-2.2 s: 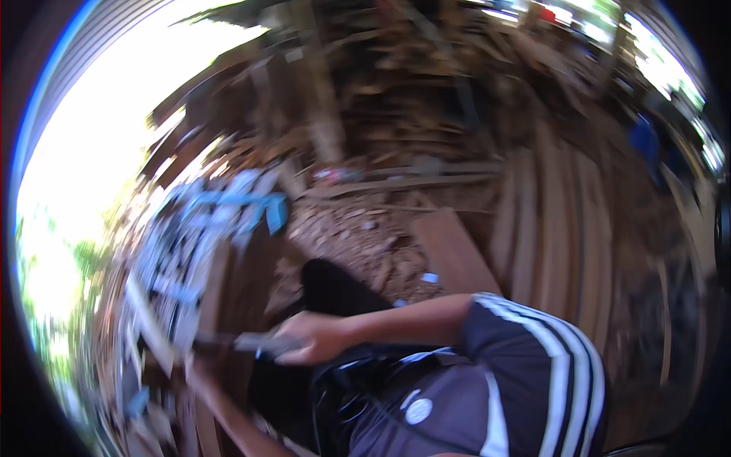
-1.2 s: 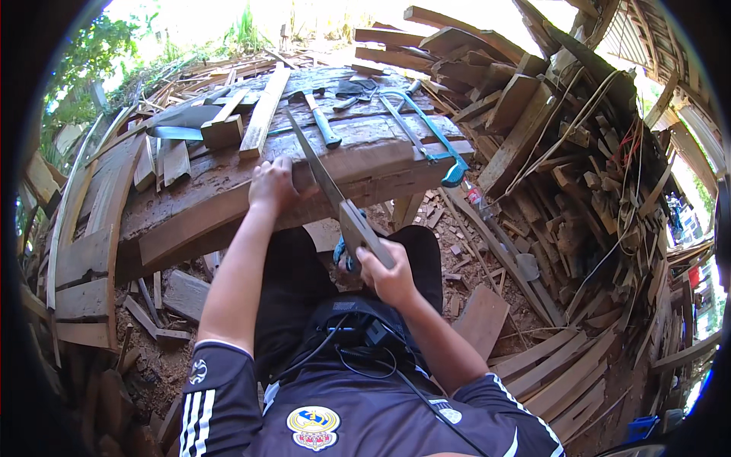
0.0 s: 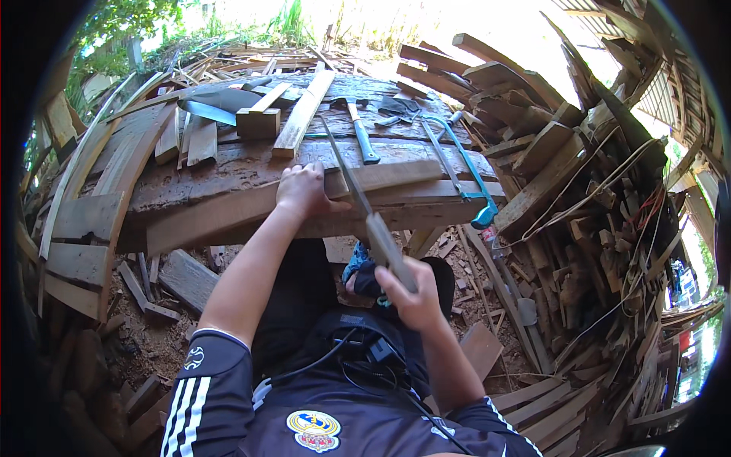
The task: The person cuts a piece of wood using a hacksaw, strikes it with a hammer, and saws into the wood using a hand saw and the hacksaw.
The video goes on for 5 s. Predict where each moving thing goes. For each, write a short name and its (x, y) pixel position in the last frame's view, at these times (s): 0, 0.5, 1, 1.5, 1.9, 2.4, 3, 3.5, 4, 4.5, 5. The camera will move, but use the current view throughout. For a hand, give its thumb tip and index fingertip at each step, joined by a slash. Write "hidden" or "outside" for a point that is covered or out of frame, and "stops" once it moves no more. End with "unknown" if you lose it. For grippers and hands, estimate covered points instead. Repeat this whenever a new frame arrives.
hand saw with wooden handle: (362, 201) (381, 241) (363, 227) (359, 196) (359, 182) (371, 226) (369, 211) (371, 199) (385, 221) (366, 219) (358, 185)
long wooden plank: (297, 194) (300, 191) (296, 192) (299, 191) (304, 188) (294, 188) (298, 183) (303, 165) (295, 180) stops
left hand: (349, 208)/(316, 174) (349, 207)/(317, 172) (348, 206)/(317, 173) (350, 207)/(318, 175) (350, 203)/(319, 167) (347, 203)/(313, 168) (346, 192)/(312, 160) (340, 168)/(321, 150) (338, 183)/(320, 171) (333, 179)/(317, 169) (333, 178)/(318, 168)
right hand: (383, 265)/(386, 282) (404, 324)/(406, 337) (380, 297)/(380, 310) (374, 263)/(379, 279) (371, 245)/(372, 259) (394, 297)/(395, 309) (395, 282)/(390, 286) (397, 265)/(393, 274) (427, 293)/(427, 302) (370, 299)/(381, 310) (360, 251)/(361, 260)

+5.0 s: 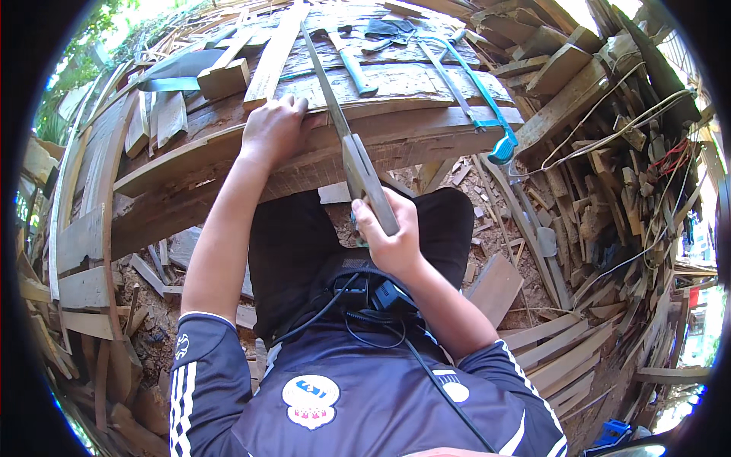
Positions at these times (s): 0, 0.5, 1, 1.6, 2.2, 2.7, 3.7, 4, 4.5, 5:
hand saw with wooden handle: (343, 127) (336, 108) (334, 86) (411, 91) (384, 191) (381, 186) (371, 146) (348, 116) (361, 122) (381, 167)
long wooden plank: (280, 131) (279, 135) (282, 131) (272, 111) (287, 132) (284, 132) (289, 132) (288, 137) (294, 131) (285, 134)
left hand: (317, 120)/(298, 112) (319, 120)/(303, 110) (318, 118)/(304, 108) (309, 82)/(287, 98) (316, 105)/(304, 108) (324, 131)/(308, 104) (332, 129)/(317, 103) (335, 133)/(319, 105) (337, 128)/(323, 104) (336, 123)/(318, 103)
right hand: (355, 205)/(359, 215) (352, 173)/(354, 187) (362, 108)/(366, 120) (464, 202)/(454, 218) (426, 286)/(429, 292) (421, 278)/(423, 290) (408, 199)/(412, 211) (374, 170)/(379, 183) (397, 188)/(404, 203) (423, 251)/(430, 265)

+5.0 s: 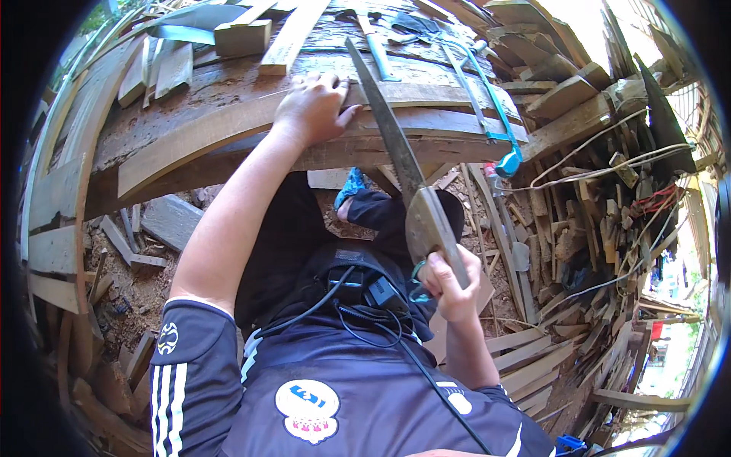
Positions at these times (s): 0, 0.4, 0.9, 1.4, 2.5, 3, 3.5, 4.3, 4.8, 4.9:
hand saw with wooden handle: (403, 160) (407, 150) (403, 153) (394, 145) (386, 155) (380, 99) (373, 92) (387, 136) (381, 105) (379, 104)
long wooden plank: (299, 107) (300, 101) (293, 105) (300, 97) (295, 90) (300, 94) (297, 90) (295, 97) (305, 93) (303, 93)
left hand: (356, 107)/(339, 83) (363, 106)/(349, 81) (242, 152)/(230, 111) (193, 158)/(194, 99) (340, 86)/(329, 70) (329, 87)/(317, 77) (321, 93)/(304, 70) (322, 96)/(305, 74) (341, 92)/(325, 63) (341, 92)/(324, 63)
right hand: (433, 251)/(437, 266) (435, 230)/(438, 246) (428, 234)/(430, 248) (413, 245)/(412, 258) (387, 234)/(393, 251) (374, 150)/(375, 166) (362, 138)/(364, 155) (389, 210)/(385, 217) (398, 171)/(396, 190) (393, 160)/(392, 180)

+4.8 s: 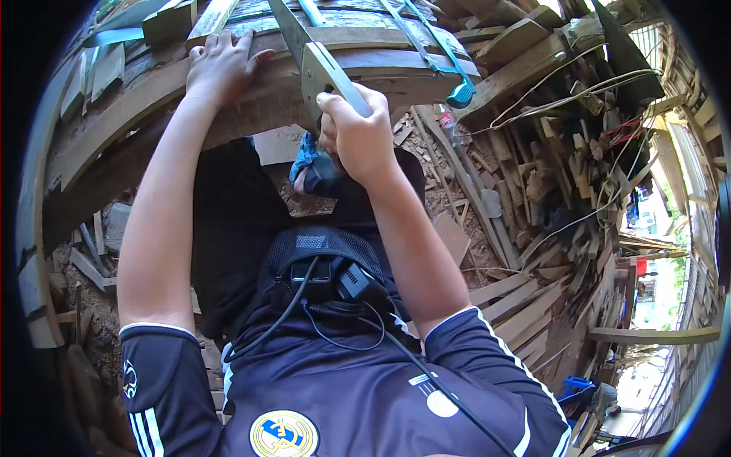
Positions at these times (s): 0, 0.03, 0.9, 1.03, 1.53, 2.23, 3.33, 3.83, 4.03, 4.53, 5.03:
hand saw with wooden handle: (299, 43) (297, 44) (293, 45) (310, 75) (329, 93) (320, 104) (307, 40) (361, 122) (363, 119) (472, 45) (440, 39)
long wooden plank: (228, 63) (226, 64) (225, 63) (222, 64) (228, 60) (222, 63) (237, 69) (241, 66) (240, 70) (251, 64) (252, 66)
left hand: (265, 53)/(246, 30) (265, 53)/(245, 30) (264, 54)/(244, 30) (263, 54)/(243, 27) (267, 50)/(241, 35) (255, 55)/(240, 32) (273, 58)/(261, 34) (285, 63)/(269, 39) (285, 69)/(270, 45) (281, 69)/(261, 44) (268, 74)/(244, 62)
right hand: (328, 109)/(329, 130) (321, 98)/(324, 120) (315, 103)/(317, 122) (338, 143)/(333, 157) (357, 166)/(350, 176) (354, 185)/(351, 197) (328, 80)/(337, 94) (406, 209)/(412, 224) (415, 207)/(420, 221) (507, 142)/(496, 155) (447, 91)/(456, 90)

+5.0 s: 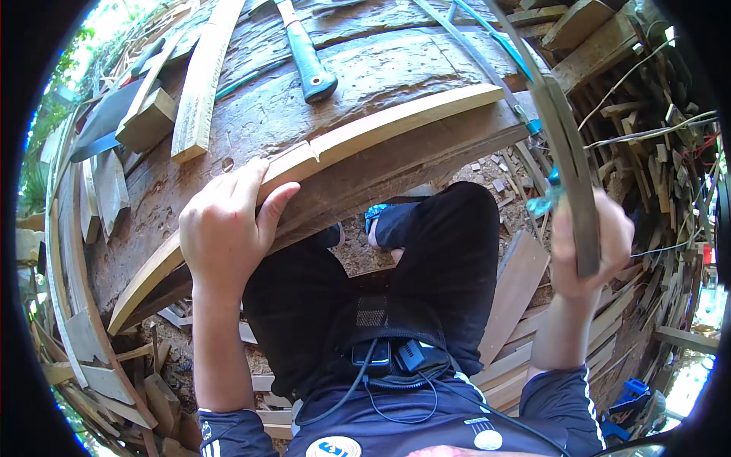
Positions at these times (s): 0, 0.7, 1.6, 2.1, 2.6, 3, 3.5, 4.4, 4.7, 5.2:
hand saw with wooden handle: (537, 86) (348, 14) stops
long wooden plank: (272, 174) (286, 166) (311, 120) (257, 93) (236, 126) (232, 155) (288, 127) (296, 139) (285, 141) (287, 131)
teal hacksaw: (497, 51) (497, 51) (562, 166) (584, 194) (550, 194) (552, 160) (600, 162) (414, 98) (453, 220) (410, 91)
left hand: (296, 186)/(260, 166) (285, 190)/(251, 157) (252, 188)/(237, 170) (237, 173)/(223, 153) (234, 160)/(217, 127) (259, 173)/(248, 138) (310, 152)/(304, 118) (370, 177)/(322, 82) (367, 174)/(319, 82) (367, 162)/(323, 73)
right hand: (555, 212)/(565, 201) (519, 154)/(534, 128) (554, 211)/(544, 234) (551, 246)/(541, 271) (516, 254)/(507, 275) (551, 268)/(557, 255) (574, 286)/(585, 260) (461, 219)/(463, 160) (500, 319)/(513, 267) (461, 180)/(459, 126)

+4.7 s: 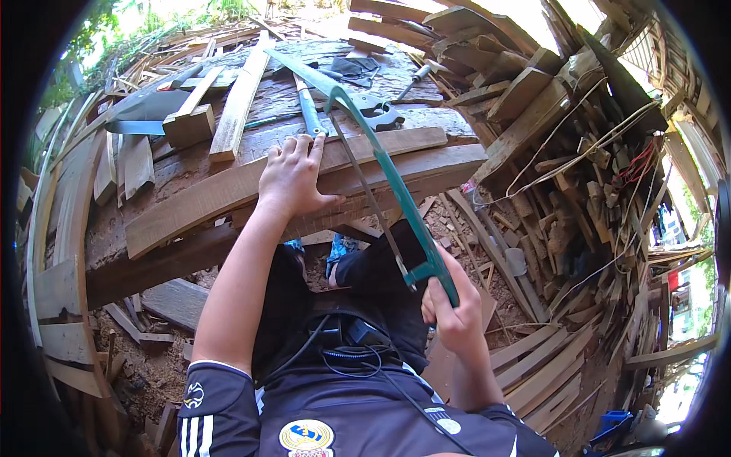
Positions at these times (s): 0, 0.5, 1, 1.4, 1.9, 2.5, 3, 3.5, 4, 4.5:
teal hacksaw: (386, 183) (370, 134) (369, 131) (401, 200) (360, 135) (370, 124) (392, 169) (422, 232) (413, 228) (381, 171)
right hand: (431, 283)/(434, 244) (397, 191)/(398, 161) (393, 177)/(391, 156) (434, 278)/(433, 249) (386, 182)/(382, 160) (389, 151)/(380, 156) (405, 199)/(396, 191) (457, 281)/(446, 261) (447, 293)/(442, 265) (413, 229)/(411, 204)

